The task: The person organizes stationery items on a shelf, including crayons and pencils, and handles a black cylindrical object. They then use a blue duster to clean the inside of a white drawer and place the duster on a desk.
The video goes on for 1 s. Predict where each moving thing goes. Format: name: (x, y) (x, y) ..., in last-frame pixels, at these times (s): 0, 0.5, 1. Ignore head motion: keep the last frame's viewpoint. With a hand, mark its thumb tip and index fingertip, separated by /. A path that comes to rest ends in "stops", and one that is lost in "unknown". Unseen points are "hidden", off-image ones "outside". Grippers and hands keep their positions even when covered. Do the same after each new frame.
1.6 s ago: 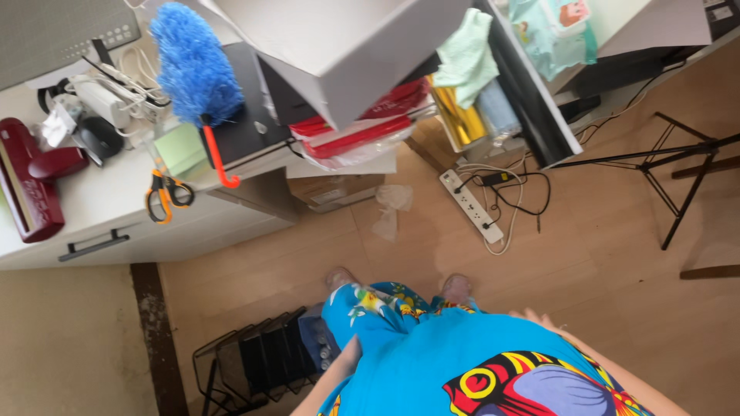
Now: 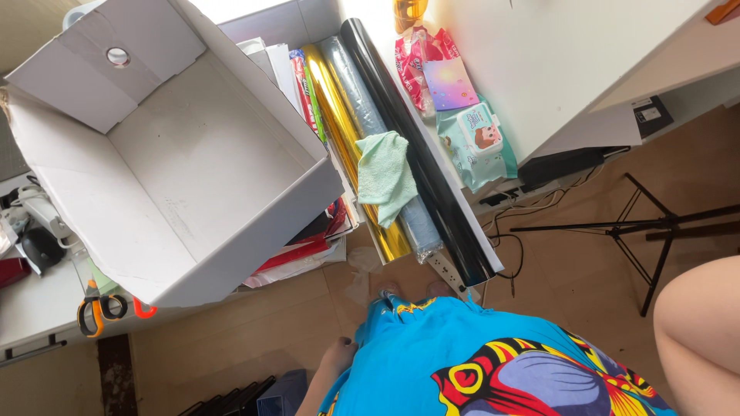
left hand: (358, 349)/(351, 347) (356, 337)/(348, 335) (485, 331)/(465, 345)

